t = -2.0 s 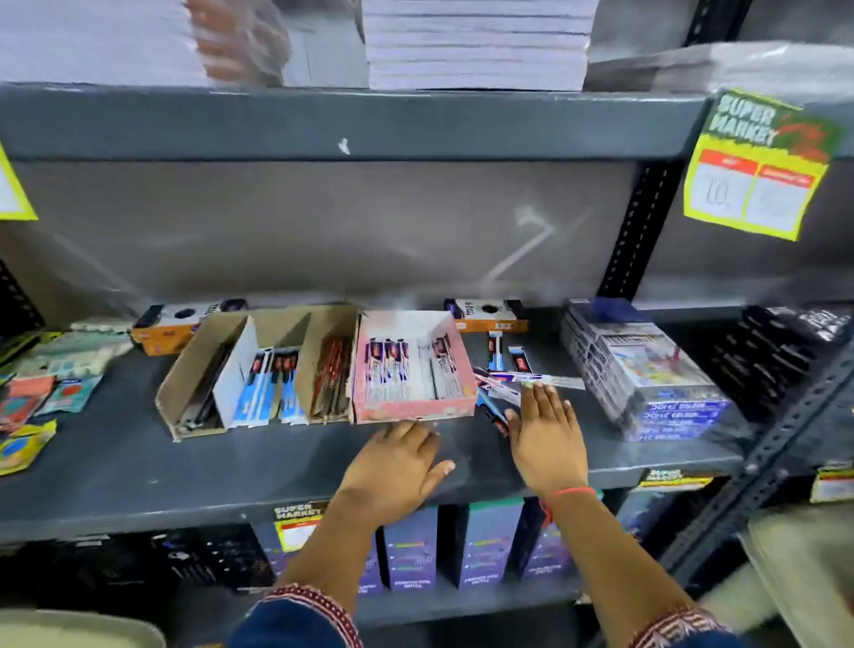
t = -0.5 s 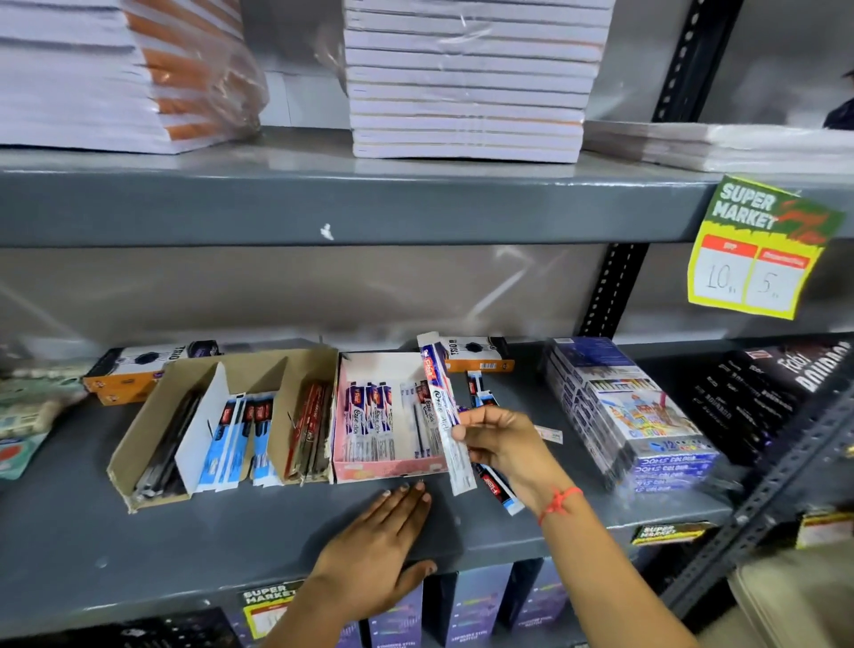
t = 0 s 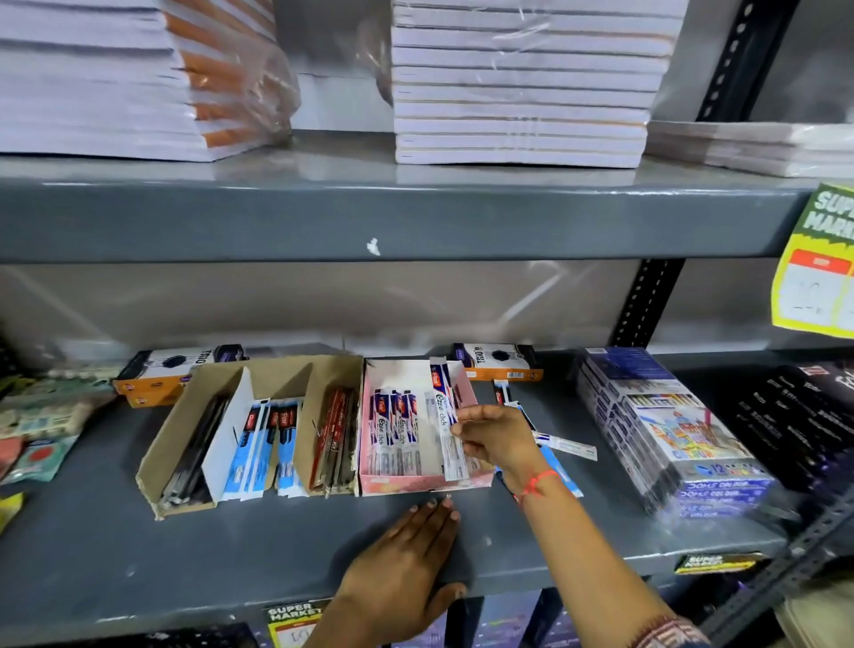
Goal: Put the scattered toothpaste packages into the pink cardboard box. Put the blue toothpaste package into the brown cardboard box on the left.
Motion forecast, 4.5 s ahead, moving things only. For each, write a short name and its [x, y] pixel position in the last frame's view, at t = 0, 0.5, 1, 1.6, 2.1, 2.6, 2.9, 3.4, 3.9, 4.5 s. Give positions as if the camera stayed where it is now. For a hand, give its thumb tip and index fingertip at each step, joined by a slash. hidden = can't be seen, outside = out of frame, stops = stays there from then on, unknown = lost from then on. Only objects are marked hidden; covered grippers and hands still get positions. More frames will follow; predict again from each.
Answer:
white and purple toothpaste package: [552, 442] [552, 442] [525, 433] [532, 432] [522, 405] [478, 413] [453, 412] [419, 429] stops
blue toothpaste package: [519, 489] [519, 489] [519, 489] [519, 489] [519, 489] [519, 489] [519, 489] [519, 489] [519, 489] [523, 472]
left hand: [462, 562]/[447, 536] [461, 563]/[450, 486] [465, 573]/[450, 509] [486, 574]/[471, 482] [487, 577]/[472, 483] [486, 573]/[473, 481] [486, 574]/[478, 487] [477, 550]/[463, 513] [481, 570]/[467, 499] [486, 567]/[464, 531]
right hand: [449, 435]/[453, 424] [438, 429]/[428, 431] [555, 433]/[544, 431] [558, 444]/[557, 447] [529, 436]/[533, 425] [480, 444]/[481, 435] [459, 437]/[463, 419] [421, 428]/[414, 436] [532, 441]/[533, 441] [525, 482]/[535, 483]

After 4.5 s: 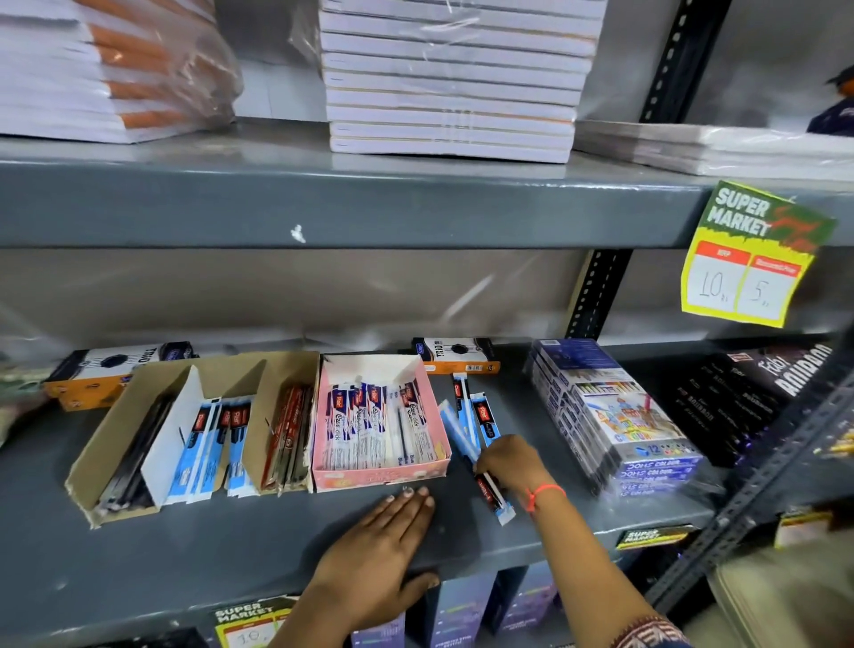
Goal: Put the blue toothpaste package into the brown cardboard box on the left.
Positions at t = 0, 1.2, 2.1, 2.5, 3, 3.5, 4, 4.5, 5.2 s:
blue toothpaste package: [476, 461] [445, 421] [221, 429] [206, 446] stops
blue toothpaste package: [487, 425] [487, 425] [487, 425] [487, 425] [487, 425] [487, 425] [488, 428] [482, 411] [389, 446]
left hand: [438, 554]/[420, 522] [439, 555]/[417, 524] [212, 564]/[216, 550] [208, 565]/[215, 541] [213, 566]/[215, 546] [335, 563]/[330, 560] [387, 533]/[383, 557] [392, 566]/[397, 485] [407, 565]/[392, 485]
right hand: [479, 471]/[487, 470] [440, 435]/[443, 423] [214, 434]/[217, 424] [213, 425]/[219, 423] [219, 419]/[221, 422] [379, 404]/[360, 396] [508, 451]/[509, 443] [479, 436]/[486, 428] [389, 487]/[391, 477]

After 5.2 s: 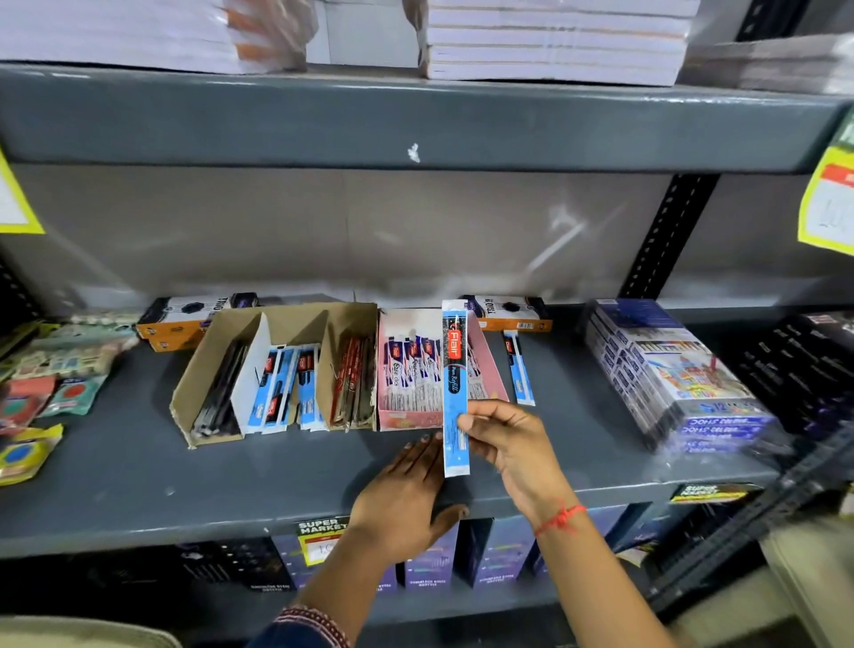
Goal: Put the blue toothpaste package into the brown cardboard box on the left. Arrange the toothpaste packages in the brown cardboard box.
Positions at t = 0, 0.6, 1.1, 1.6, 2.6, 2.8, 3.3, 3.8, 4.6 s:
blue toothpaste package: [455, 387] [300, 386] [279, 360] [298, 356] [299, 384] stops
blue toothpaste package: [518, 367] [518, 367] [518, 367] [518, 367] [514, 354] [518, 351] [518, 346] [460, 369] [312, 388]
left hand: [468, 498]/[452, 428] [356, 468]/[343, 450] unknown
right hand: [455, 425]/[458, 415] [312, 403]/[292, 390] [280, 361]/[278, 362] [292, 368]/[286, 371] [525, 377]/[531, 371] [524, 372]/[531, 369] [522, 368]/[527, 363] [459, 426]/[474, 420] [327, 427]/[323, 415]

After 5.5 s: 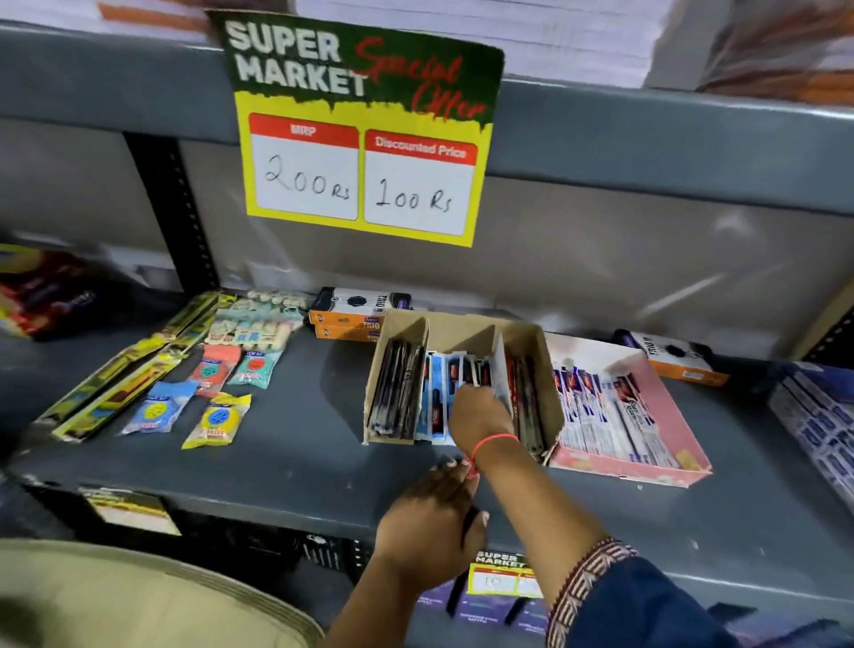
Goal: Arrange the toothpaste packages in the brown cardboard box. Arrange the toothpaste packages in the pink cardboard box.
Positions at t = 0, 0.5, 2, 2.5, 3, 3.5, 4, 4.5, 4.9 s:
white and purple toothpaste package: [640, 420] [640, 420] [640, 420] [640, 420] [640, 420] [640, 420] [640, 420] [640, 420] [632, 401]
blue toothpaste package: [438, 398] [438, 398] [470, 360] [433, 402] [436, 404] [436, 405] [445, 390] stops
blue toothpaste package: [480, 378] [468, 386] [484, 399] stops
left hand: [479, 523]/[472, 506] [482, 522]/[476, 508] [485, 521]/[478, 498] [487, 496]/[477, 504] [488, 510]/[475, 444] [485, 500]/[482, 503] [480, 523]/[477, 499] [492, 495]/[479, 491] [610, 555]/[599, 535]
right hand: [472, 408]/[464, 404] [442, 451]/[448, 411] [527, 315]/[509, 314] [453, 328]/[446, 329] [446, 335]/[436, 334] [438, 455]/[431, 405] [462, 436]/[452, 403] [556, 387]/[527, 369] [650, 434]/[639, 428]

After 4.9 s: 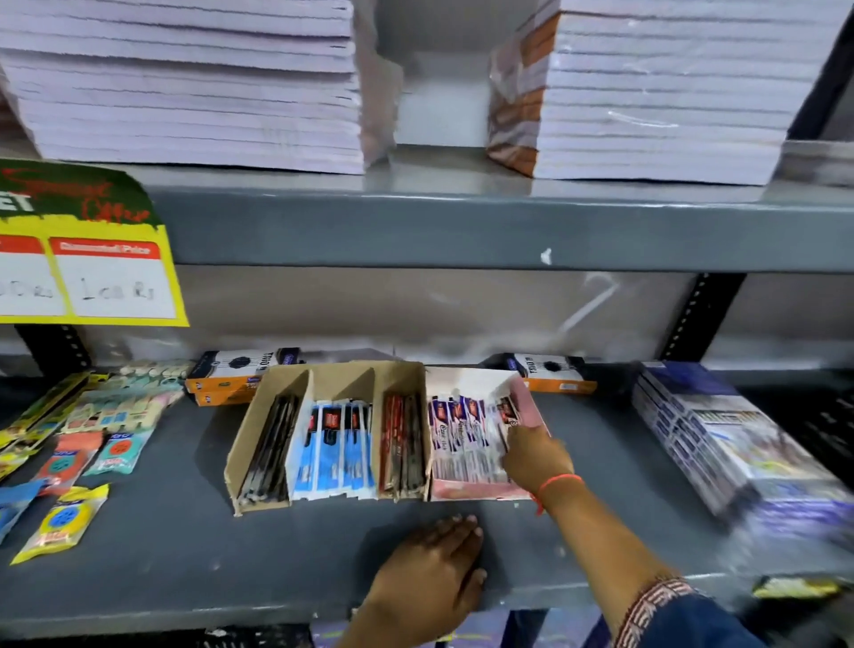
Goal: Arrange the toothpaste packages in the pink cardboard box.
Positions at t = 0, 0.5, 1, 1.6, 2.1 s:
left hand: [481, 582]/[480, 562] [482, 552]/[480, 553] stops
right hand: [519, 452]/[514, 447] [508, 440]/[505, 439] [514, 448]/[496, 431] [484, 438]/[495, 421] [467, 446]/[498, 438]

